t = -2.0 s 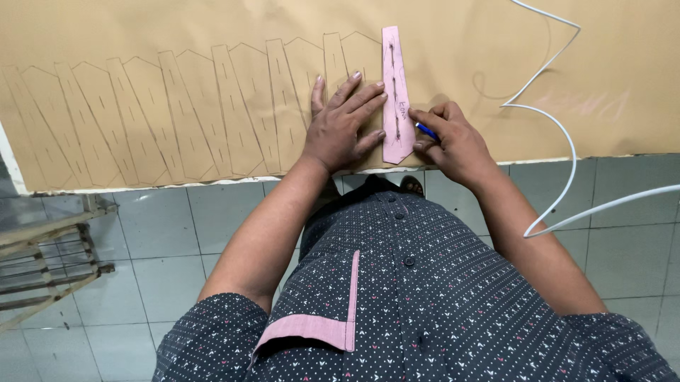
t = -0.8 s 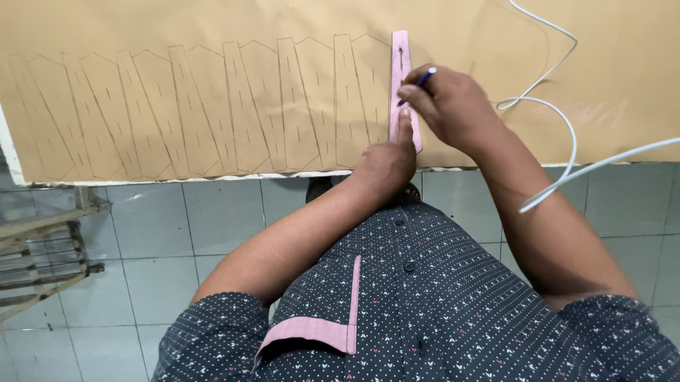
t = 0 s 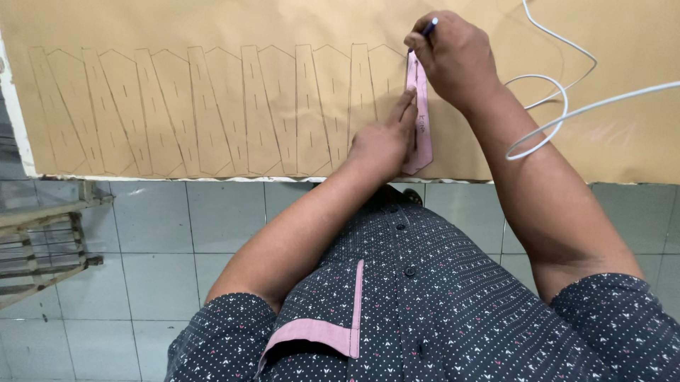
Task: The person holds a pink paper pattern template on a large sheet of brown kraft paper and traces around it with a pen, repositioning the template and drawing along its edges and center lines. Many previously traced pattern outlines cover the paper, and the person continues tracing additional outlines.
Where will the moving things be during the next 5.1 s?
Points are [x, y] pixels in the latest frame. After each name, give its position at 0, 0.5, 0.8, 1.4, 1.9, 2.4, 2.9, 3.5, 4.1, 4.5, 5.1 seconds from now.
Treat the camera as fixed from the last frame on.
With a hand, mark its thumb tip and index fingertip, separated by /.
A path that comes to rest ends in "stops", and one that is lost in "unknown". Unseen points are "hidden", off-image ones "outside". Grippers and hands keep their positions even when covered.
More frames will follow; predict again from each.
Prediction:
blue pen: [425, 33] [447, 24] [451, 42] [460, 169] [448, 185] [429, 189] [441, 150] [444, 113] [443, 98] [437, 75] [449, 156]
left hand: [398, 150]/[408, 105] [398, 156]/[410, 102] [397, 160]/[410, 103] [393, 155]/[409, 103] [395, 159]/[408, 104] [399, 141]/[409, 109] [401, 144]/[408, 108] [401, 144]/[407, 111] [402, 144]/[408, 110] [403, 143]/[409, 110] [404, 144]/[392, 116]
right hand: [412, 38]/[422, 36] [432, 24]/[442, 26] [441, 42]/[446, 37] [450, 168]/[453, 165] [434, 184]/[440, 180] [418, 195]/[420, 186] [428, 151]/[433, 144] [434, 117]/[439, 108] [432, 98]/[437, 91] [427, 76]/[433, 69] [442, 144]/[431, 138]

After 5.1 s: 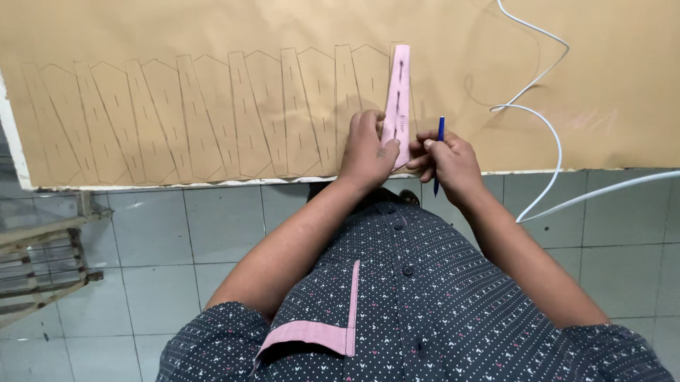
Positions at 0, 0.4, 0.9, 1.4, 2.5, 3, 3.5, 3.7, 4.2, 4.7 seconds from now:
pink paper pattern template: [398, 109] [417, 129] [424, 99] [421, 105] [421, 106] [422, 106] [419, 104] [419, 96] [426, 100] [427, 102]
blue pen: [439, 152] [462, 147] [457, 115] [448, 118] [445, 121] [444, 121] [434, 90] [425, 94] [426, 33] [451, 34]
left hand: [394, 143]/[381, 115] [391, 125]/[402, 121] [410, 134]/[405, 86] [412, 139]/[407, 95] [415, 145]/[408, 95] [414, 145]/[409, 94] [421, 150]/[422, 116] [418, 156]/[417, 117] [421, 142]/[429, 128] [416, 145]/[426, 130]
right hand: [431, 141]/[420, 136] [469, 116]/[441, 139] [429, 126]/[442, 118] [424, 134]/[438, 129] [424, 137]/[441, 111] [425, 136]/[439, 113] [419, 95]/[428, 93] [412, 99]/[425, 98] [414, 37]/[421, 30] [442, 34]/[447, 35]

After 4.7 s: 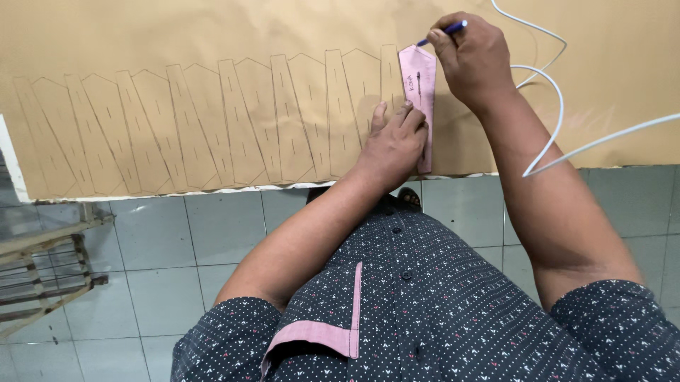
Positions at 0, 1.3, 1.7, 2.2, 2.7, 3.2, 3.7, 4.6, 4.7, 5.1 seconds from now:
blue pen: [443, 33] [453, 187] [438, 185] [450, 122] [443, 139] [448, 157] [448, 158] [460, 98] [470, 115] [446, 155]
left hand: [412, 145]/[421, 130] [408, 148]/[417, 127] [408, 128]/[421, 116] [412, 120]/[421, 102] [410, 135]/[407, 123] [409, 134]/[407, 123] [410, 135]/[407, 123] [410, 134]/[406, 123] [411, 136]/[410, 121] [411, 131]/[388, 110]
right hand: [435, 34]/[440, 34] [446, 187]/[447, 179] [429, 184]/[435, 177] [441, 121]/[444, 118] [433, 138]/[438, 134] [441, 157]/[443, 152] [439, 155]/[442, 151] [448, 96]/[450, 97] [458, 112]/[452, 114] [443, 143]/[429, 141]

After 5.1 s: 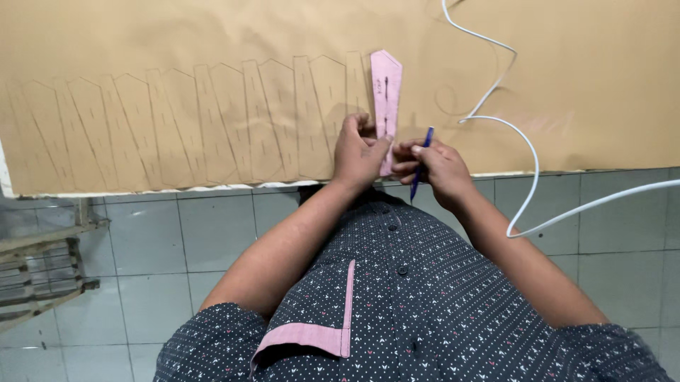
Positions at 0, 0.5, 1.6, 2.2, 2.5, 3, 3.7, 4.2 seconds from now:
pink paper pattern template: [387, 110] [414, 159] [409, 112] stops
blue pen: [422, 161] [449, 161] [437, 127] [438, 126] [437, 126] [435, 127] [433, 132] [436, 111]
left hand: [386, 137]/[365, 117] [393, 143]/[397, 136] [394, 146]/[396, 103] [396, 146]/[396, 103] [395, 146]/[397, 103] [395, 147]/[397, 104] [396, 148]/[397, 105] [405, 156]/[402, 132]
right hand: [418, 149]/[405, 148] [435, 161]/[423, 163] [419, 138]/[427, 131] [421, 135]/[426, 127] [420, 135]/[429, 131] [419, 136]/[429, 134] [418, 139]/[428, 135] [423, 119]/[428, 114]

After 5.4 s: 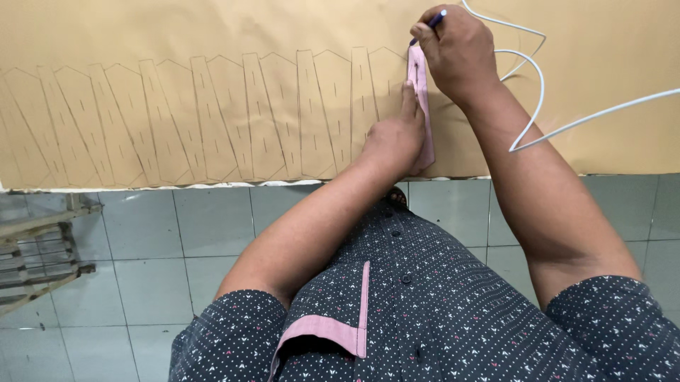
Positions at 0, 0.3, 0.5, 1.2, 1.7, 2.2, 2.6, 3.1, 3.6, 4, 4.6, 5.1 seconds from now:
pink paper pattern template: [421, 108] [421, 109] [419, 111] [417, 111] [416, 110] [415, 110] [415, 112] [417, 113] [417, 114] [416, 111] [395, 113] [433, 125]
blue pen: [430, 25] [444, 27] [445, 44] [457, 174] [433, 192] [437, 169] [437, 139] [438, 112] [442, 78] [456, 116] [445, 158] [462, 137]
left hand: [408, 147]/[411, 99] [403, 144]/[410, 100] [400, 151]/[411, 98] [398, 159]/[408, 103] [401, 154]/[409, 98] [399, 139]/[404, 104] [402, 140]/[402, 107] [402, 141]/[405, 110] [403, 142]/[407, 107] [402, 141]/[406, 102] [400, 140]/[388, 117] [406, 124]/[413, 89]
right hand: [415, 25]/[420, 22] [434, 26]/[440, 28] [433, 44]/[440, 41] [449, 176]/[453, 168] [425, 197]/[428, 186] [429, 172]/[433, 163] [427, 140]/[432, 134] [428, 113]/[434, 107] [431, 80]/[438, 71] [435, 117]/[435, 115] [436, 159]/[423, 147] [446, 145]/[445, 151]

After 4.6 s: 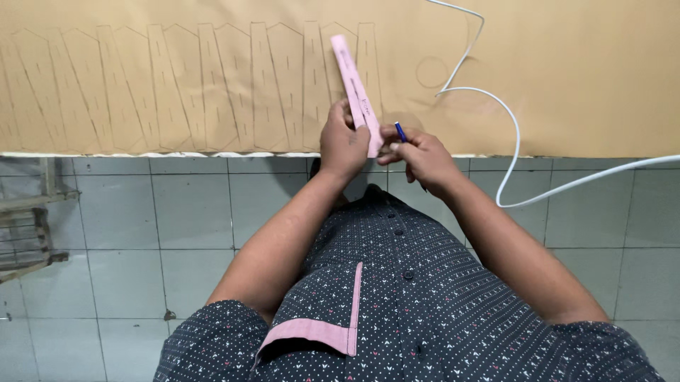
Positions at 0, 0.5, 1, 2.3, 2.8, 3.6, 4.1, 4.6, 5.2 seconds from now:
pink paper pattern template: [357, 98] [391, 109] [396, 94] [395, 93] [396, 94] [393, 74] [398, 87] stops
blue pen: [406, 144] [421, 123] [424, 108] [419, 106] [420, 104] [394, 74] [399, 14] [402, 16] [421, 19]
left hand: [362, 124]/[351, 102] [364, 106]/[368, 69] [386, 127]/[383, 81] [387, 134]/[382, 86] [389, 134]/[391, 96] [397, 138]/[392, 98] [403, 129]/[402, 110] [400, 128]/[400, 112] [397, 132]/[400, 111]
right hand: [397, 144]/[386, 134] [406, 130]/[406, 137] [400, 112]/[415, 115] [398, 116]/[415, 119] [400, 116]/[416, 119] [379, 76]/[393, 77] [382, 16]/[394, 15] [386, 15]/[398, 18] [411, 19]/[418, 19]

